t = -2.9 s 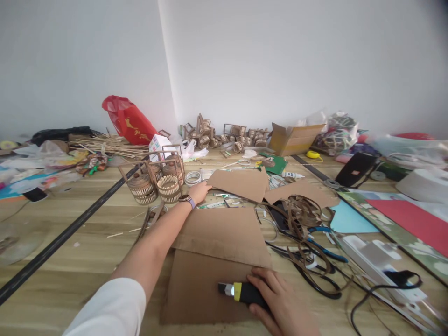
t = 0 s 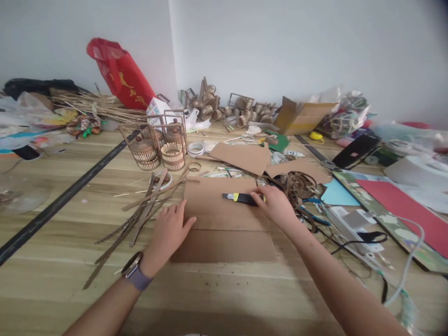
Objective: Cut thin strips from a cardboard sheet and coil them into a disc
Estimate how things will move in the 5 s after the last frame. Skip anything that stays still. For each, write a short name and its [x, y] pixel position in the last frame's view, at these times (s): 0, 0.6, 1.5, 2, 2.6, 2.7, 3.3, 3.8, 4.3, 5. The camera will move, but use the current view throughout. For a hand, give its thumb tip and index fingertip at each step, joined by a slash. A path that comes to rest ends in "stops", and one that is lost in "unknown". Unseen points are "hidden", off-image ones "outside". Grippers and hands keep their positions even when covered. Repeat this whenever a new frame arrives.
black and clear pen: hidden [234, 166] [316, 255] [287, 261] [282, 272] [283, 273] [285, 260] [290, 268] [291, 262] [290, 264]
wide straight cardboard strip: [227, 224] [223, 221] [230, 224] [230, 229] [227, 234] [228, 235] [229, 232] [229, 239] [231, 240] [233, 239]
left hand: [192, 217]/[184, 202] [191, 214]/[191, 204] [193, 228]/[196, 217] [196, 243]/[198, 224] [190, 257]/[196, 236] [189, 256]/[196, 237] [185, 234]/[192, 225] [187, 246]/[192, 239] [187, 249]/[193, 242] [187, 243]/[193, 236]
right hand: [252, 193]/[252, 196] [235, 165]/[237, 160] [289, 222]/[282, 218] [267, 244]/[265, 231] [261, 257]/[259, 237] [261, 260]/[259, 238] [272, 243]/[265, 235] [276, 251]/[278, 253] [280, 246]/[280, 249] [278, 246]/[278, 247]

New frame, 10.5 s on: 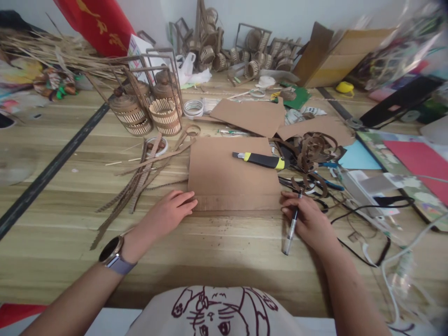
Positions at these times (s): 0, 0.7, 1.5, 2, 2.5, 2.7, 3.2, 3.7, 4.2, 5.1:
black and clear pen: [292, 224] [292, 225] [292, 224] [292, 225] [364, 238] [322, 245] [291, 239] [279, 237] [275, 233] [289, 241]
right hand: [285, 208]/[283, 208] [285, 208]/[283, 209] [284, 209]/[282, 208] [284, 209]/[282, 209] [312, 207]/[299, 197] [277, 218]/[274, 216] [250, 220]/[256, 221] [242, 217]/[246, 221] [242, 216]/[245, 220] [255, 224]/[254, 224]

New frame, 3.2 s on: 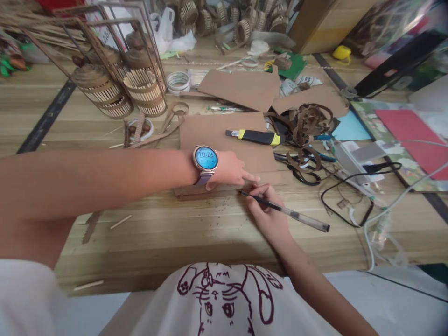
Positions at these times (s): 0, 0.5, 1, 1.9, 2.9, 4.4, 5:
black and clear pen: [287, 212] [275, 211] [271, 208] [285, 213] [338, 204] [292, 209] [255, 234]
left hand: [208, 183]/[230, 190] [207, 182]/[227, 188] [207, 184]/[230, 191] [208, 183]/[228, 192] [207, 180]/[229, 190] [203, 182]/[220, 195] [192, 179]/[217, 191]
right hand: [246, 198]/[252, 199] [239, 197]/[243, 199] [239, 195]/[242, 198] [251, 202]/[250, 201] [297, 190]/[295, 190] [277, 188]/[270, 182] [225, 213]/[220, 208]

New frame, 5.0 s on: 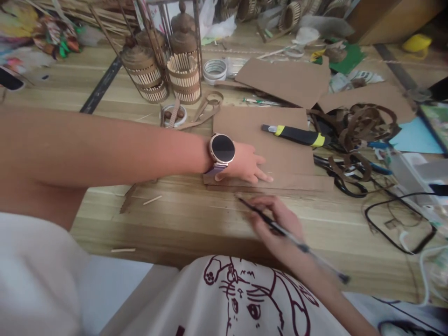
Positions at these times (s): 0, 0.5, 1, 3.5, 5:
black and yellow utility knife: [295, 135] [295, 135] [295, 135] [295, 135] [327, 229]
black and clear pen: [290, 237] [249, 214] [245, 212] [301, 173] [277, 151]
wide straight cardboard strip: [265, 183] [262, 182] [262, 182] [266, 181] [268, 158]
left hand: [221, 171]/[243, 187] [225, 174]/[238, 187] [224, 177]/[239, 188] [234, 172]/[243, 184] [248, 202]/[245, 197]
right hand: [256, 210]/[251, 204] [221, 195]/[224, 198] [220, 193]/[223, 196] [307, 171]/[302, 166] [318, 198]/[297, 199]

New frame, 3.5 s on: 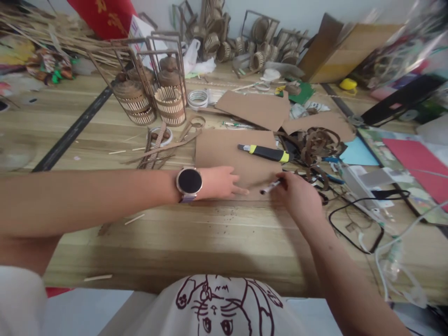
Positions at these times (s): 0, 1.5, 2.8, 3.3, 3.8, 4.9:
black and yellow utility knife: [265, 153] [294, 235] [299, 224] [288, 232] [289, 244] [240, 205]
black and clear pen: [273, 186] [250, 168] stops
wide straight cardboard strip: [238, 194] [239, 174] [239, 174] [239, 174] [239, 174] [236, 177]
left hand: [216, 187]/[224, 198] [228, 215]/[226, 210] [198, 199]/[195, 191] [203, 201]/[199, 193] [209, 202]/[207, 192] [233, 184]/[234, 162]
right hand: [278, 184]/[275, 179] [284, 208]/[270, 209] [284, 207]/[281, 208] [274, 213]/[276, 218] [273, 224]/[268, 219] [238, 205]/[235, 201]

